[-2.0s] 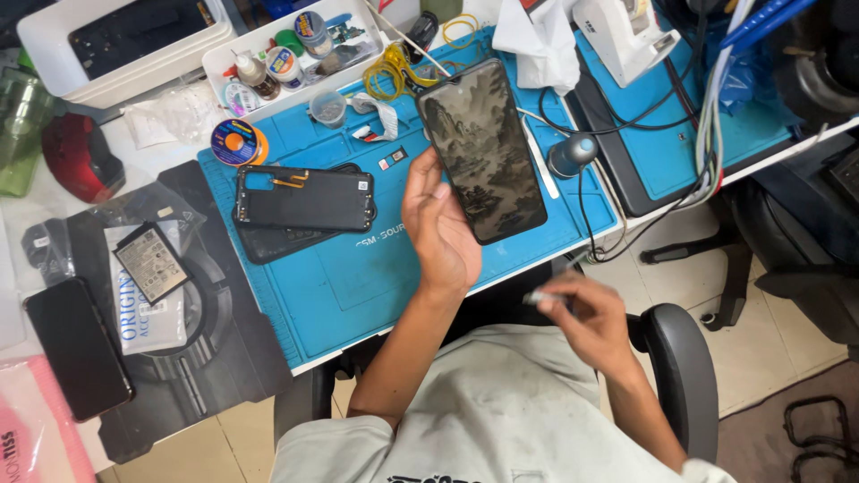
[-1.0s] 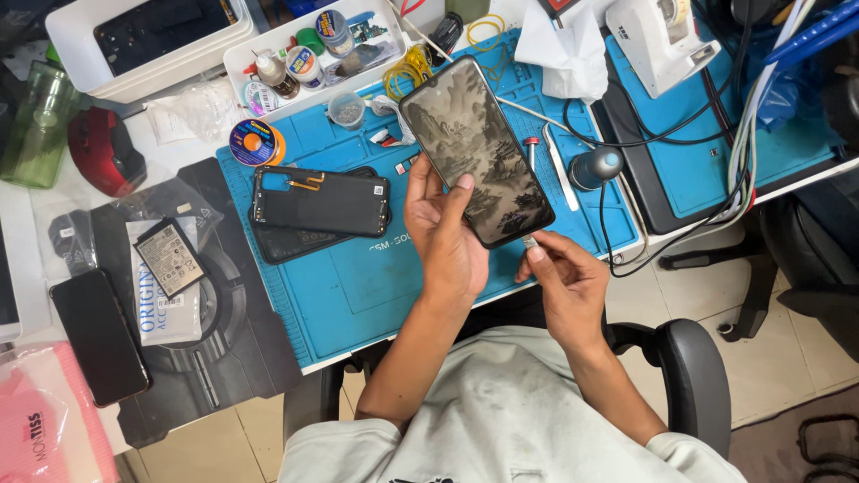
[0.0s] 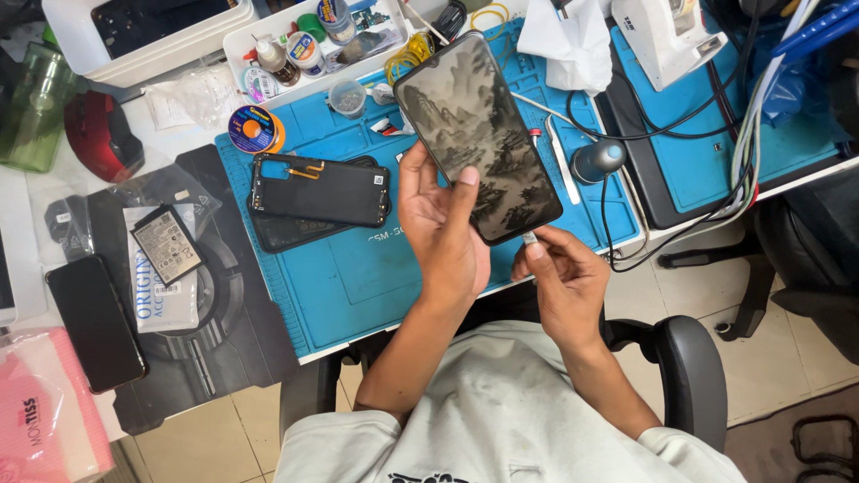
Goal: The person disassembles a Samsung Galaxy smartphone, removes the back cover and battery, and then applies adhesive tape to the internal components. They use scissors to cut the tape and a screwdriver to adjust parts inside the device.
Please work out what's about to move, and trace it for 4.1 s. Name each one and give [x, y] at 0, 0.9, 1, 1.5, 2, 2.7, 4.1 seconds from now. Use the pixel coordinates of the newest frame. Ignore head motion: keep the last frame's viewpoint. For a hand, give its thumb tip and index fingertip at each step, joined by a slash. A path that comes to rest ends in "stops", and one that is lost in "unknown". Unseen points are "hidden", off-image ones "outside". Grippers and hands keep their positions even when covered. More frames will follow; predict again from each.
smartphone without back cover: [478, 138] [486, 142] [484, 142] [466, 147] [482, 159] [484, 165] [469, 166]
white charging cable: [530, 239] [516, 240] [515, 238] [506, 247] stops
left hand: [472, 172]/[439, 131] [483, 174]/[450, 135] [481, 175]/[450, 135] [463, 173]/[432, 137] [475, 189]/[449, 150] [441, 176]/[450, 158] [443, 179]/[436, 161]
right hand: [533, 250]/[531, 228] [522, 249]/[514, 242] [520, 249]/[514, 242] [543, 230]/[528, 214] [569, 202]/[524, 193] [563, 200]/[523, 196] [530, 251]/[528, 237]

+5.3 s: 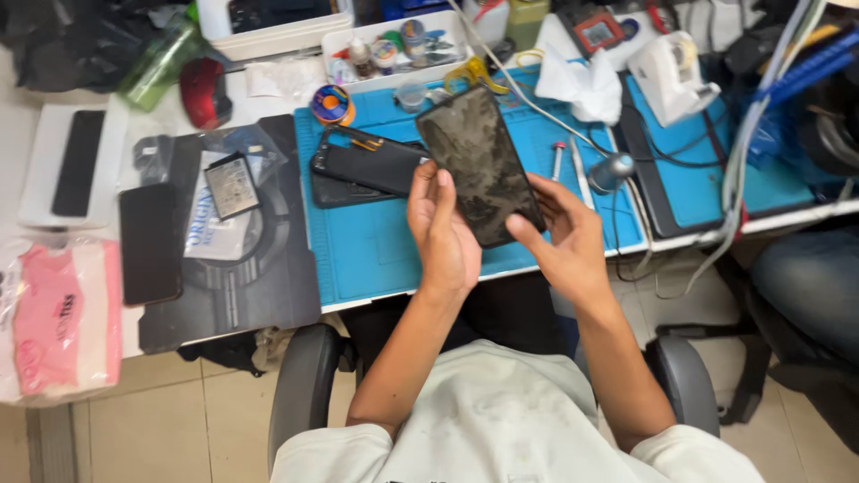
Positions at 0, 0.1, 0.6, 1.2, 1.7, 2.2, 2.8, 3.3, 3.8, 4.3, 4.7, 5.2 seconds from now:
smartphone without back cover: [479, 165] [476, 170] [450, 170] [446, 228] [443, 220] [435, 223] [443, 230] [446, 232] [444, 229] stops
left hand: [444, 176]/[447, 162] [441, 179]/[444, 164] [417, 210]/[372, 131] [427, 269]/[395, 209] [422, 263]/[396, 205] [423, 260]/[398, 199] [426, 258]/[413, 219] [425, 261]/[414, 221] [424, 257]/[413, 218] [414, 222]/[412, 216] stops
right hand: [518, 232]/[531, 189] [501, 214]/[506, 188] [501, 193]/[497, 176] [489, 245]/[470, 222] [495, 251]/[471, 220] [444, 214]/[433, 205] [438, 210]/[425, 211] [422, 211]/[426, 212] [426, 210]/[430, 207] [451, 218]/[438, 208] [450, 217]/[431, 207] [438, 212]/[426, 205]

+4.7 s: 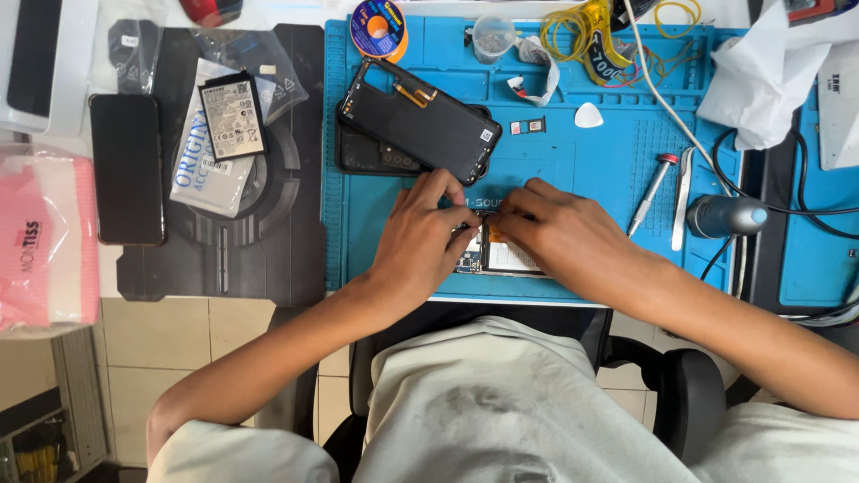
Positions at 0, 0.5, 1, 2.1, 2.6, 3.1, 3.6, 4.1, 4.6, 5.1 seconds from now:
smartphone without back cover: [499, 250] [499, 252] [500, 256] [498, 265] [500, 262] [496, 270] [492, 274] [491, 271] [491, 254] [500, 251]
left hand: [472, 233]/[470, 226] [471, 230]/[470, 225] [466, 235]/[466, 223] [460, 245]/[443, 211] [462, 243]/[436, 209] [458, 243]/[434, 210] [450, 253]/[435, 208] [454, 248]/[433, 208] [464, 248]/[466, 218] [480, 245]/[482, 222]
right hand: [517, 245]/[497, 227] [504, 234]/[492, 221] [503, 238]/[485, 221] [496, 234]/[484, 235] [493, 237]/[469, 234] [495, 257]/[477, 246] [496, 253]/[467, 246] [499, 255]/[457, 246] [515, 267]/[513, 228] [527, 260]/[520, 214]

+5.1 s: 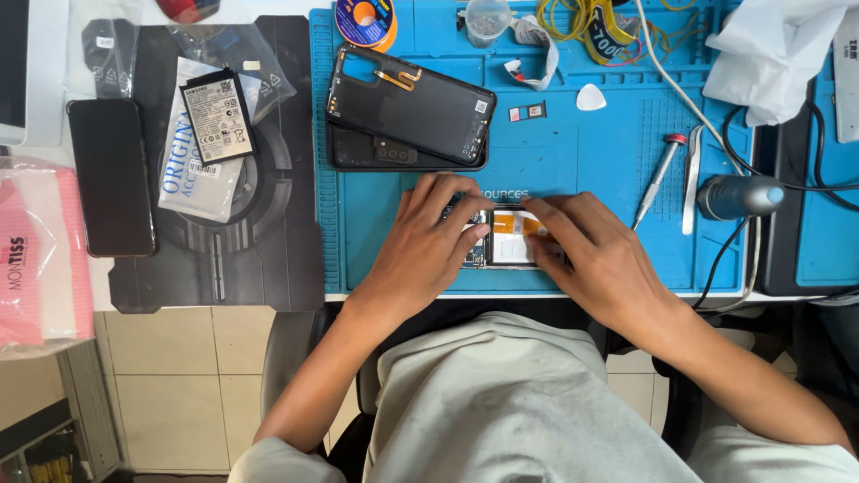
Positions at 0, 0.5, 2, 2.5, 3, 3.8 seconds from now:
smartphone without back cover: [507, 239] [516, 239] [537, 238] [535, 238] [515, 263] [528, 242]
white-labelled phone battery: [513, 241] [513, 241] [544, 239] [546, 238] [536, 228] [510, 187]
left hand: [486, 233]/[487, 209] [490, 243]/[493, 202] [494, 239]/[486, 227] [501, 246]/[492, 235] [494, 213]/[486, 192] [474, 183]/[482, 137]
right hand: [535, 248]/[528, 200] [561, 238]/[557, 190] [572, 243]/[603, 195] [572, 241]/[604, 195] [572, 240]/[604, 194] [562, 246]/[585, 202]

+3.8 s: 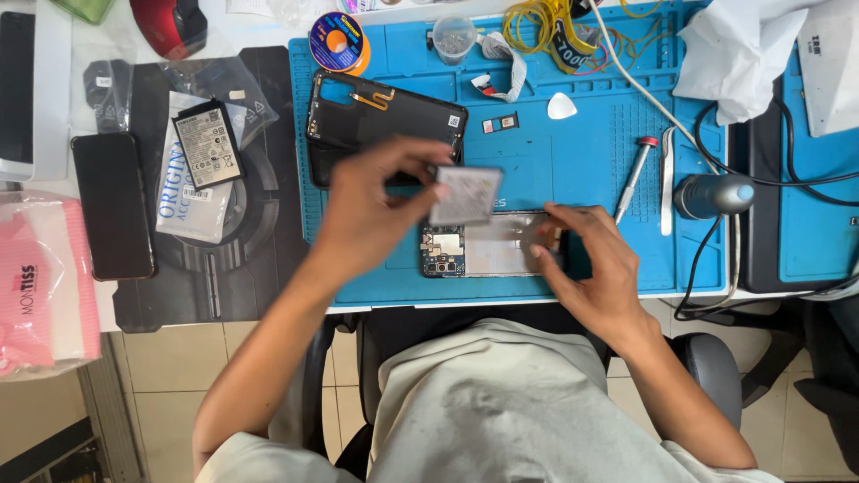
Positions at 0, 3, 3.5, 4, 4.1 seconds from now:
smartphone without back cover: [490, 246] [536, 258] stops
white-labelled phone battery: [466, 195] [420, 72] stops
white tape roll: hidden [720, 371] [716, 371] [792, 357] [787, 351]
amber tape roll: hidden [762, 391] [759, 394] [853, 383] outside
right hand: [536, 246]/[550, 202] [705, 417]/[801, 389] [698, 412]/[801, 387] [768, 405]/outside [767, 397]/outside

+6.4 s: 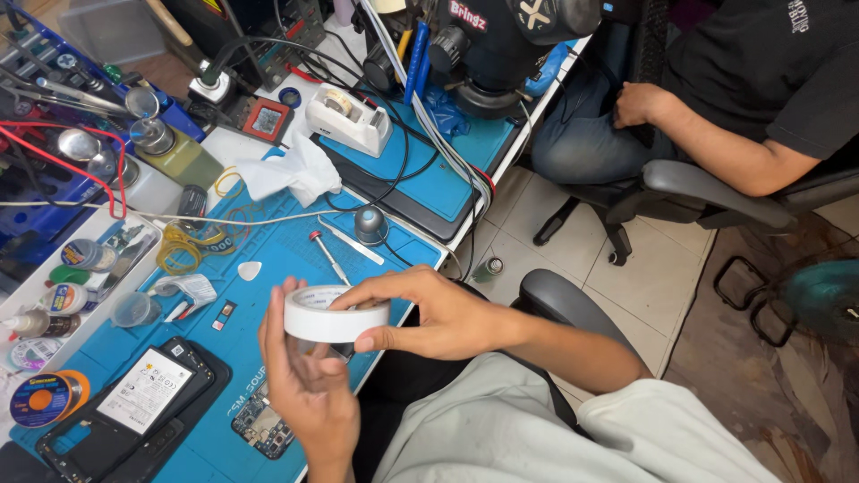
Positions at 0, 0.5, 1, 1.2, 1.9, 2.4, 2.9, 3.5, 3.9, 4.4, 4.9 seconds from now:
white tape roll: [337, 313] [348, 308] [356, 295] [357, 288] [359, 287] [359, 285] [366, 289] [373, 319] [383, 331] [368, 341] [339, 355]
left hand: [336, 341]/[280, 296] [322, 314]/[316, 273] [361, 313]/[324, 283] [356, 317]/[330, 305] [345, 327]/[317, 316] [347, 320]/[319, 307] [337, 312]/[325, 318] [340, 329]/[322, 328] [365, 337]/[338, 341] [382, 357]/[342, 347] [376, 377]/[304, 346]
right hand: [358, 349]/[333, 310] [367, 368]/[342, 324] [375, 355]/[364, 319] [366, 350]/[360, 314] [361, 350]/[354, 321] [362, 345]/[355, 317] [366, 350]/[361, 317] [367, 358]/[365, 308] [376, 338]/[366, 322] [372, 332]/[355, 328] [345, 347]/[325, 339]

